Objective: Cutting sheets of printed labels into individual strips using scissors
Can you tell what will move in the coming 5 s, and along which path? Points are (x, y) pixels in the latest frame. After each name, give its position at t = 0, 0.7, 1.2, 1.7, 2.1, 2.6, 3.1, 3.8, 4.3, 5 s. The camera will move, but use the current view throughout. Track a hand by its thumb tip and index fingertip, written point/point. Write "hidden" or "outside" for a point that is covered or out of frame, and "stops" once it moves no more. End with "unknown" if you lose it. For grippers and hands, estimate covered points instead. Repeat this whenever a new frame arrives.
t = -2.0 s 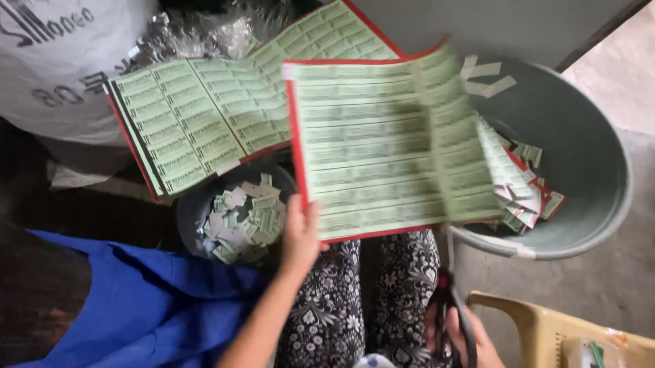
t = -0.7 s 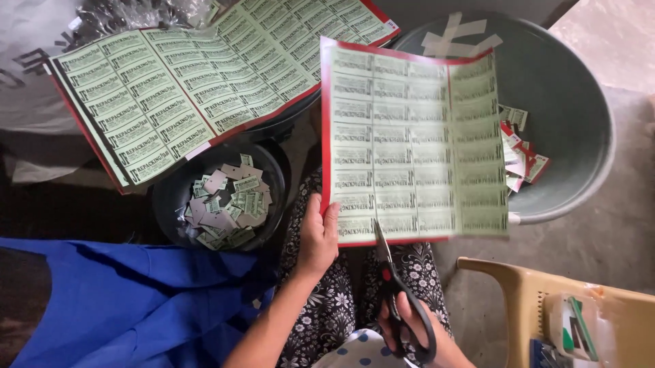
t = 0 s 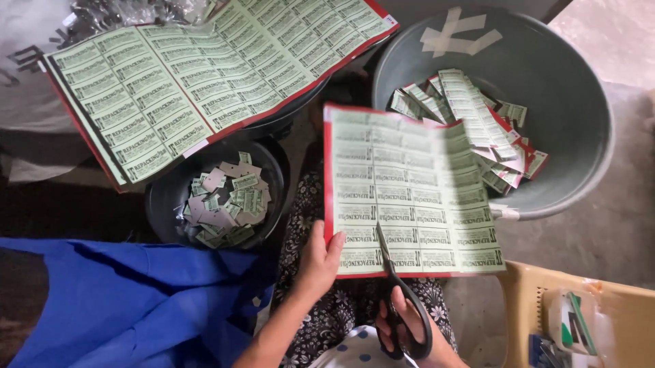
black-handled scissors: (394, 283) (397, 288) (394, 266) (390, 237) (386, 213) (387, 182) (385, 163) (422, 165) (520, 156) (391, 257)
small green label sheet: (409, 194) (413, 209) (414, 221) (412, 220) (408, 211) (407, 215) (413, 213) (442, 236) (393, 216) (403, 77)
green label strip with red side edge: hidden hidden hidden hidden hidden hidden hidden (385, 163) (518, 126) (516, 106)
left hand: (341, 230)/(336, 233) (349, 222)/(343, 230) (349, 229)/(339, 238) (349, 230)/(340, 234) (347, 221)/(341, 221) (348, 223)/(337, 210) (345, 220)/(334, 203) (371, 238)/(357, 219) (332, 230)/(335, 230) (330, 135)/(329, 134)
right hand: (395, 290)/(382, 318) (402, 292)/(386, 322) (395, 275)/(373, 306) (390, 241)/(370, 237) (385, 209)/(382, 244) (387, 181)/(367, 196) (381, 157)/(373, 185) (387, 158)/(400, 169) (532, 128)/(515, 147) (403, 276)/(375, 283)

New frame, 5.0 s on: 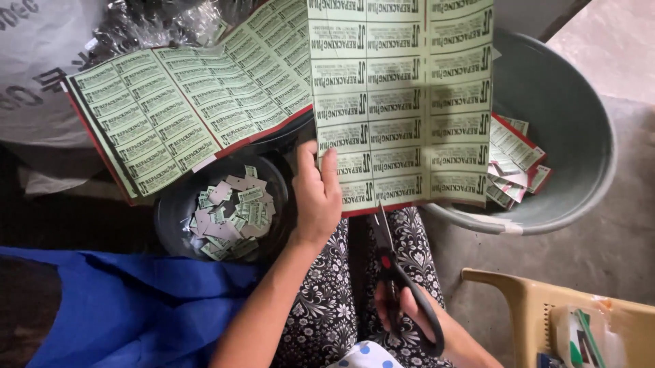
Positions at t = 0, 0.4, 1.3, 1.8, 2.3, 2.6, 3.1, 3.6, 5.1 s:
black-handled scissors: (392, 273) (388, 269) (392, 253) (393, 255) (391, 290) (391, 280) (384, 258) (379, 236) (523, 199)
small green label sheet: (399, 102) (398, 110) (408, 171) (402, 201) (400, 252) (399, 261) (395, 260) (393, 257) (400, 243)
left hand: (331, 154)/(331, 153) (334, 166)/(333, 167) (351, 218)/(352, 221) (353, 232)/(352, 232) (348, 213)/(341, 225) (349, 218)/(344, 228) (349, 221)/(346, 229) (347, 217)/(335, 207) (359, 246)/(357, 246)
right hand: (403, 292)/(376, 298) (393, 287)/(378, 305) (399, 258)/(376, 286) (395, 261)/(386, 284) (393, 290)/(369, 277) (393, 298)/(391, 306) (384, 262)/(373, 276) (380, 231)/(370, 258) (526, 175)/(514, 190)

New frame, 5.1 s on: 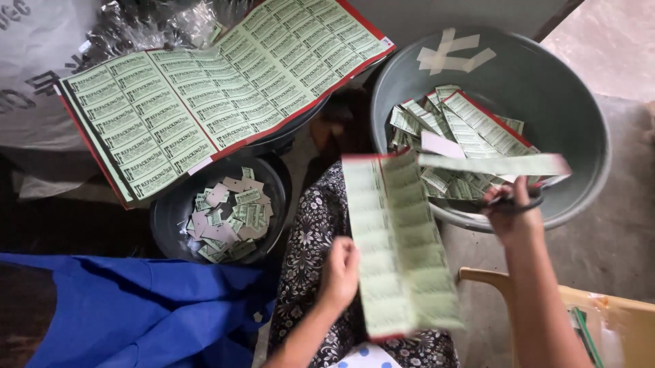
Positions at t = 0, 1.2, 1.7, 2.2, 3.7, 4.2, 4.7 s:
black-handled scissors: (520, 199) (402, 288) (397, 293) (386, 301) (404, 281) (404, 273) (408, 257)
small green label sheet: (397, 245) (375, 121) (370, 154) (366, 209) (386, 218) (390, 221) (398, 213)
green label strip: (493, 165) (473, 174) stops
left hand: (356, 248)/(355, 248) (337, 141)/(330, 149) (340, 161)/(337, 162) (340, 205)/(338, 211) (359, 217)/(352, 217) (363, 224)/(353, 211) (372, 227)/(364, 208)
right hand: (522, 176)/(511, 190) (415, 313)/(384, 311) (408, 315)/(388, 325) (391, 304)/(371, 331) (405, 284)/(381, 316) (402, 274)/(394, 302) (405, 282)/(408, 267)

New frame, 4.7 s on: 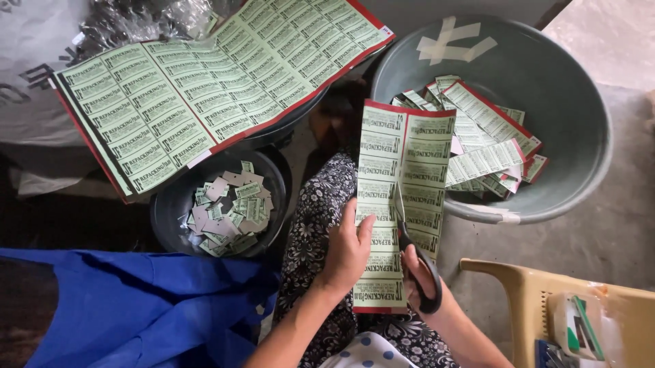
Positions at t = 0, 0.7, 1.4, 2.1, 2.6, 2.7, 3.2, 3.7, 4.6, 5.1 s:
black-handled scissors: (409, 248) (413, 227) (416, 206) (427, 192) (456, 225) (470, 218) (506, 176) (455, 205) (453, 212) (451, 211)
small green label sheet: (399, 204) (401, 220) (396, 226) (382, 232) (423, 241) (431, 223) (449, 122) stops
large green label sheet: (213, 88) (213, 88) (213, 88) (213, 88) (213, 88) (213, 88) (213, 88) (224, 85) (226, 83) (232, 79)
left hand: (373, 219)/(365, 200) (379, 233)/(373, 212) (379, 237)/(373, 214) (374, 230)/(374, 224) (416, 251)/(412, 227) (427, 248)/(414, 214) (229, 167)/(205, 155) (144, 155)/(103, 149) (145, 142)/(122, 158) (137, 135)/(114, 142)
right hand: (406, 273)/(409, 258) (415, 230)/(399, 231) (399, 236)/(407, 202) (432, 187)/(410, 204) (433, 243)/(435, 242) (436, 230)/(441, 221) (487, 168)/(482, 179) (434, 205)/(434, 214) (431, 215)/(431, 221) (430, 214)/(430, 221)

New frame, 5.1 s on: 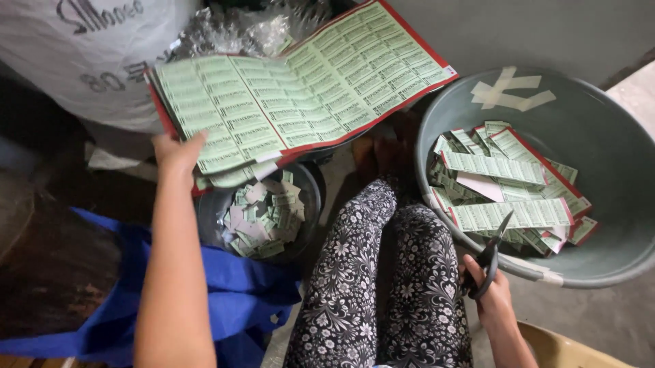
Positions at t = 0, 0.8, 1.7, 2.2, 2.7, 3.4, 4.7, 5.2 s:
black-handled scissors: (487, 259) (519, 259) outside outside outside outside (440, 354) (439, 345)
large green label sheet: (297, 97) (310, 30) (441, 236) (398, 225) (395, 219) (397, 223) (402, 221) (398, 232)
left hand: (203, 133)/(182, 136) (178, 75)/(173, 44) (305, 275)/(297, 256) (413, 302)/(415, 312) (419, 292)/(417, 327) (418, 293)/(410, 324) (417, 300)/(411, 327) (419, 316)/(402, 350)
right hand: (465, 257)/(463, 264) (494, 251)/(487, 254) outside outside outside outside (447, 361)/outside (447, 351)/outside

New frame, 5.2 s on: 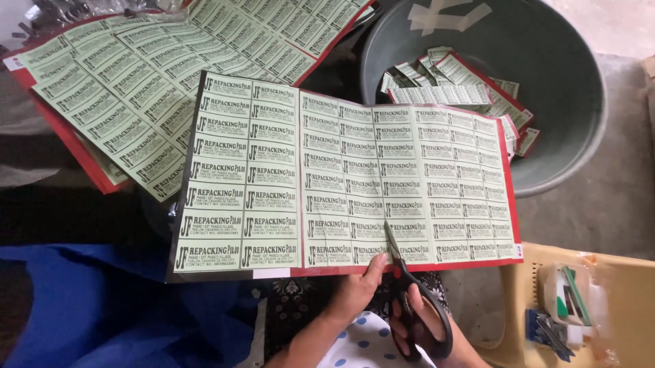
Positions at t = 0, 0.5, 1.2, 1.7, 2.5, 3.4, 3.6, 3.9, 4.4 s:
black-handled scissors: (405, 282) (406, 265) (406, 240) (407, 224) (403, 176) (418, 161) (414, 166) stops
large green label sheet: (346, 182) (346, 198) (349, 207) (348, 213) (345, 211) (190, 88) (131, 42) outside (160, 69)
left hand: (385, 259)/(374, 295) (389, 274)/(389, 304) (393, 280)/(391, 311) (401, 286)/(393, 324) (404, 293)/(400, 299) unknown
right hand: (413, 286)/(396, 314) (413, 266)/(397, 298) (408, 258)/(412, 270) (407, 226)/(405, 249) (405, 176)/(384, 197) (417, 158)/(396, 162) (419, 158)/(395, 175) stops

